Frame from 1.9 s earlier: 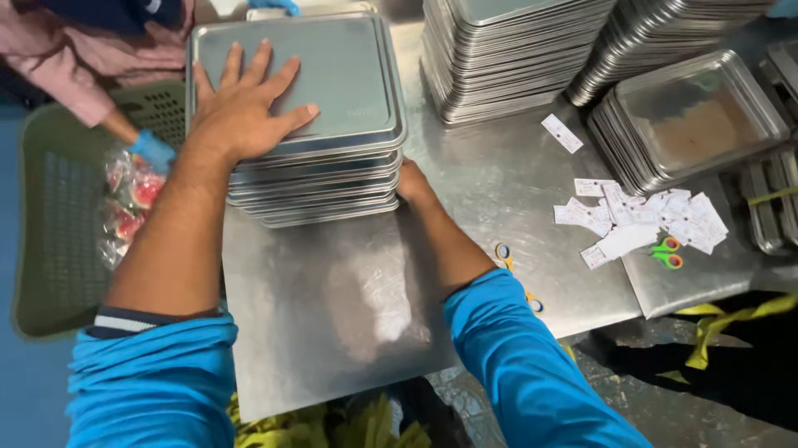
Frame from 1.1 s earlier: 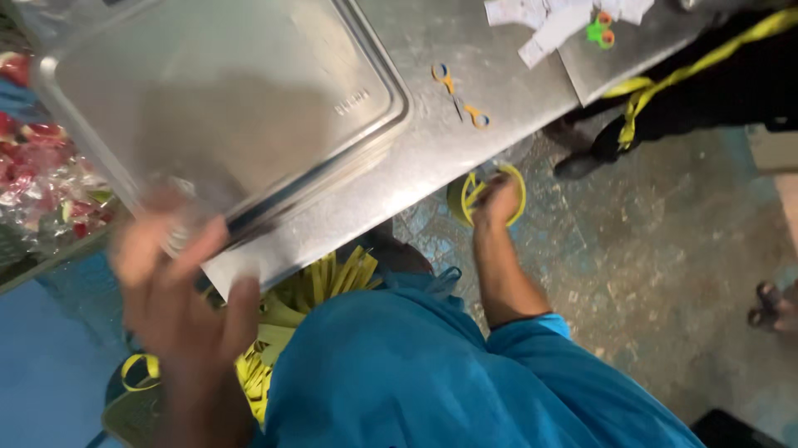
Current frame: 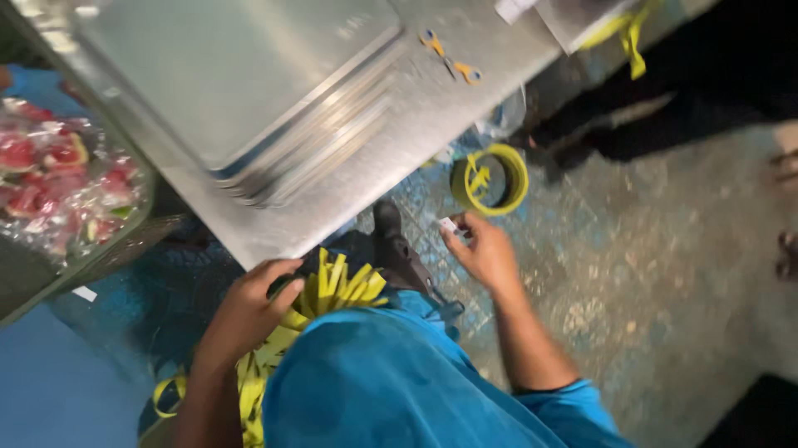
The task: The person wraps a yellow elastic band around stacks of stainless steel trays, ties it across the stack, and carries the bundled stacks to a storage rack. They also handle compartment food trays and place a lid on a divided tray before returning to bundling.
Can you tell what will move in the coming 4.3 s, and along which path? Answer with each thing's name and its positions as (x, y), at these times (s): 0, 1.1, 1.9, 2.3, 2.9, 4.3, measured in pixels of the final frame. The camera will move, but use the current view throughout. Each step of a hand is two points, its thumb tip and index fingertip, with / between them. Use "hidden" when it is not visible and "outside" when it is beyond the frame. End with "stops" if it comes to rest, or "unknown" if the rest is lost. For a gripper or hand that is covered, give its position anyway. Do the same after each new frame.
white paper label: (449, 225) (251, 30) stops
yellow tying strap: hidden hidden (151, 424) outside outside (55, 85)
left hand: (297, 285)/(296, 262) (300, 331)/(286, 311) (116, 395)/(103, 388) outside (244, 54)/outside (41, 61)/(86, 44)
right hand: (445, 236)/(454, 228) (340, 53)/outside outside outside outside unknown

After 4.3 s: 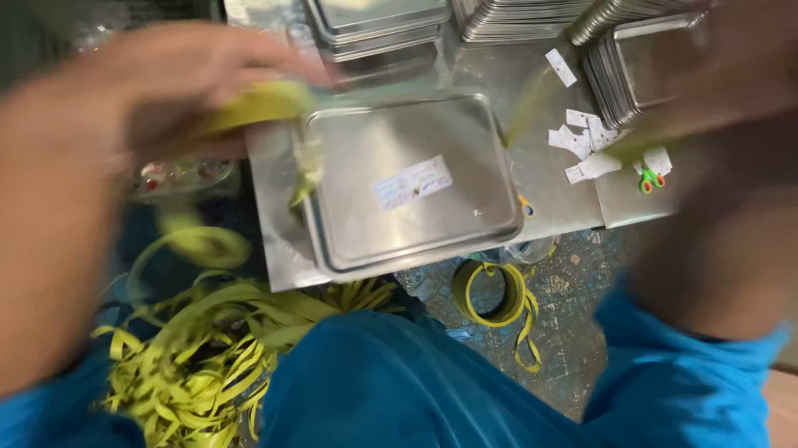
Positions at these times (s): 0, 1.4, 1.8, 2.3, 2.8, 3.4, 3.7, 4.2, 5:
stack of lidded steel trays: (411, 184) (390, 216) (338, 242) (336, 218) (405, 210) (409, 188) stops
white paper label: (411, 183) (405, 197) (333, 218) (354, 205) (416, 205) (413, 195) stops
yellow tying strap: (262, 109) (396, 199) (350, 230) (329, 210) (424, 190) (358, 175) (378, 159) (393, 160) (391, 171)
left hand: (268, 95)/(296, 94) (357, 201)/(353, 174) (285, 213)/(287, 185) (300, 204)/(299, 173) (378, 184)/(371, 187) (368, 163)/(358, 179) (375, 167)/(372, 166) (387, 149)/(383, 156) (356, 51)/(346, 66)

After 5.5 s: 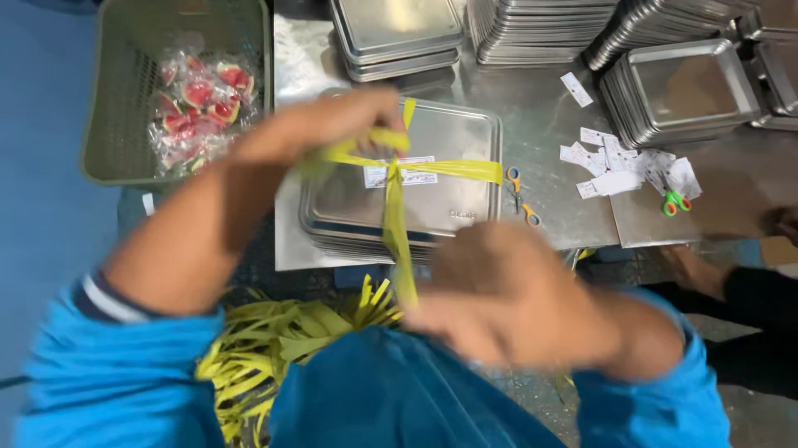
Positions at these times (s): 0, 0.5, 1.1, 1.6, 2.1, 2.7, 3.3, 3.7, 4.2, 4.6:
yellow tying strap: (394, 165) (377, 147) (375, 151) (410, 173) (400, 152) (405, 149) (397, 163) (388, 152) (385, 157) (394, 149)
left hand: (396, 120)/(394, 136) (366, 140)/(381, 146) (349, 121)/(348, 125) (400, 181)/(390, 150) (413, 168)/(399, 143) (396, 124)/(390, 121) (370, 115)/(393, 161) (363, 162)/(365, 173) (377, 160)/(387, 175) (385, 161)/(381, 166)
right hand: (394, 303)/(398, 291) (400, 165)/(394, 157) (413, 179)/(380, 150) (407, 177)/(402, 144) (442, 58)/(458, 67) (395, 184)/(407, 170) (498, 247)/(510, 231) (574, 265)/(527, 219) (384, 13)/outside (402, 166)/(397, 150)

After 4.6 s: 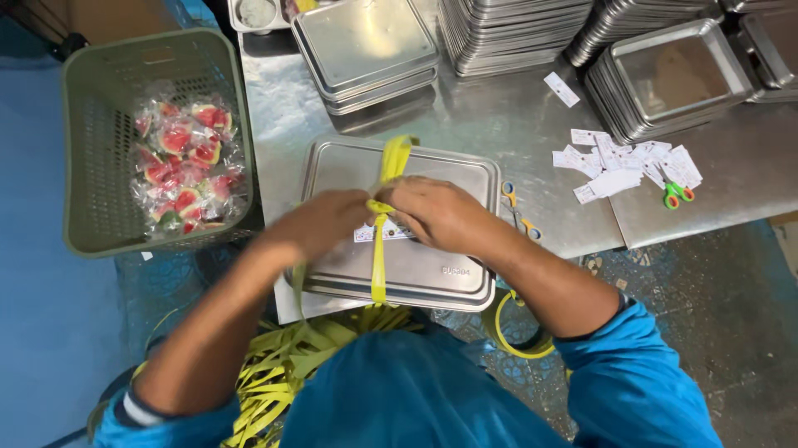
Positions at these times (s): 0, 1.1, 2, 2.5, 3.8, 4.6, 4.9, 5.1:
stack of lidded steel trays: (399, 227) (399, 227) (399, 227) (406, 251) (458, 279) hidden hidden hidden
white paper label: (384, 231) (384, 231) (384, 231) (384, 288) hidden hidden hidden hidden
yellow tying strap: (382, 207) (376, 216) (392, 200) (385, 244) (449, 251) hidden hidden hidden
left hand: (374, 211)/(371, 212) (268, 155)/(287, 171) (239, 111)/(263, 124) (315, 227)/(308, 193) (405, 261)/(401, 253) (425, 303)/(423, 294) (361, 334)/(367, 322) (300, 282)/(310, 264)
right hand: (393, 217)/(385, 203) (401, 240)/(411, 237) (418, 226)/(438, 194) (376, 273)/(389, 248) (415, 270)/(424, 259) (426, 221)/(444, 220) (428, 295)/(442, 292) (408, 344)/(416, 334)

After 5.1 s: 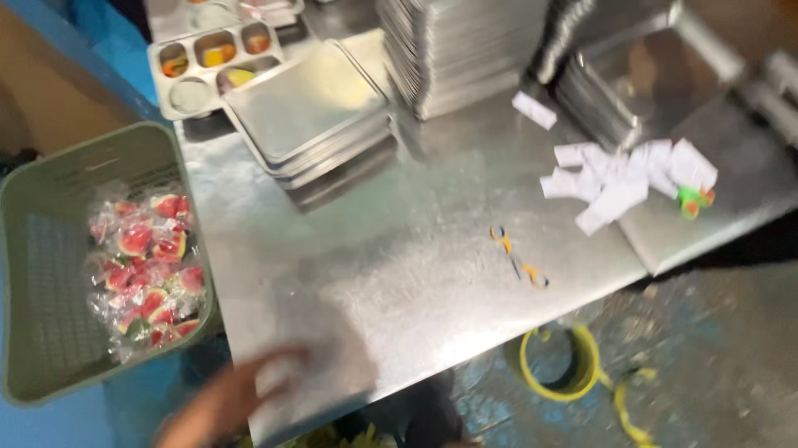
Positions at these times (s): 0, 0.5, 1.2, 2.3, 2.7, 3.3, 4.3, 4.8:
short stack of lidded steel trays: (309, 112) (312, 123) (368, 302) (397, 308) (397, 308) (397, 308) hidden hidden
compartment food tray with yellow fruit: (214, 68) (214, 68) (214, 68) (290, 185) (269, 180) (357, 284) hidden hidden
steel tray lid: hidden outside outside outside (437, 41) (362, 252) (377, 290) (377, 290)
compartment food tray with watermelon: (231, 12) (231, 12) (231, 12) (231, 12) (231, 12) (231, 12) (231, 12) (297, 165)
left hand: (292, 382)/(300, 357) (322, 120)/(292, 90) (369, 319)/(345, 276) (232, 223)/(235, 239) (209, 250)/(216, 268) (314, 302)/(302, 315) (216, 183)/(216, 199) (247, 159)/(253, 170)
right hand: (429, 419)/(437, 404) (328, 77)/(364, 64) outside outside unknown

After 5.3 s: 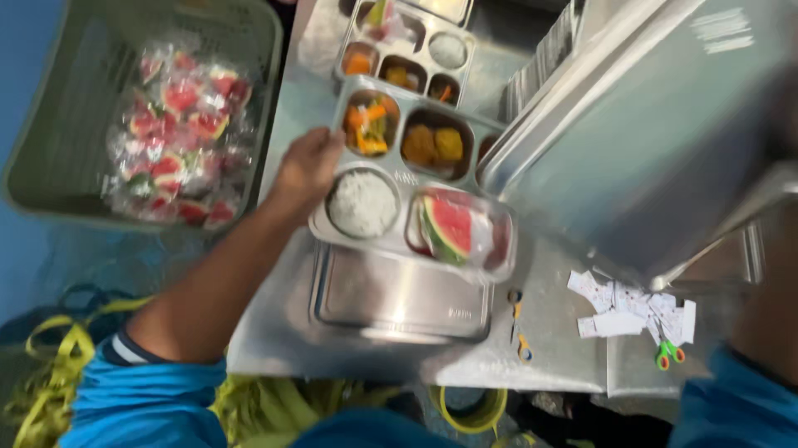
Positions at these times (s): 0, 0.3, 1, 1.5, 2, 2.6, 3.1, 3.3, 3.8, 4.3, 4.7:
compartment food tray with watermelon: (418, 180) (403, 323) (405, 304) (397, 293) (395, 279) hidden hidden hidden hidden hidden hidden
steel tray lid: (648, 137) (420, 252) (413, 288) (406, 279) (408, 269) (417, 272) (417, 272) (417, 272) (417, 272) hidden hidden
compartment food tray with wrapped fruit: (405, 52) (405, 52) (405, 52) (405, 52) (405, 52) (405, 52) (389, 142) (360, 145) (192, 102) (382, 241) (422, 275)
steel tray lid: hidden (637, 64) hidden hidden hidden hidden (635, 73) (649, 65) (678, 103) (722, 159) (638, 219)
left hand: (340, 138)/(335, 153) (333, 212)/(344, 242) (321, 302)/(314, 275) (320, 341)/(301, 311) (303, 333)/(292, 317) (283, 156)/(284, 167) (342, 104)/(333, 117) (296, 115)/(291, 124) (70, 96)/(85, 113) (261, 207)/(263, 215) (360, 237)/(323, 210)
right hand: (675, 85)/(690, 48) (439, 173)/(457, 174) (490, 307)/(506, 274) (492, 316)/(494, 290) (481, 342)/(485, 315) (649, 219)/(653, 205) (661, 141)/(666, 140) (686, 126)/(681, 123) outside outside/(790, 57) (759, 176)/(730, 179)

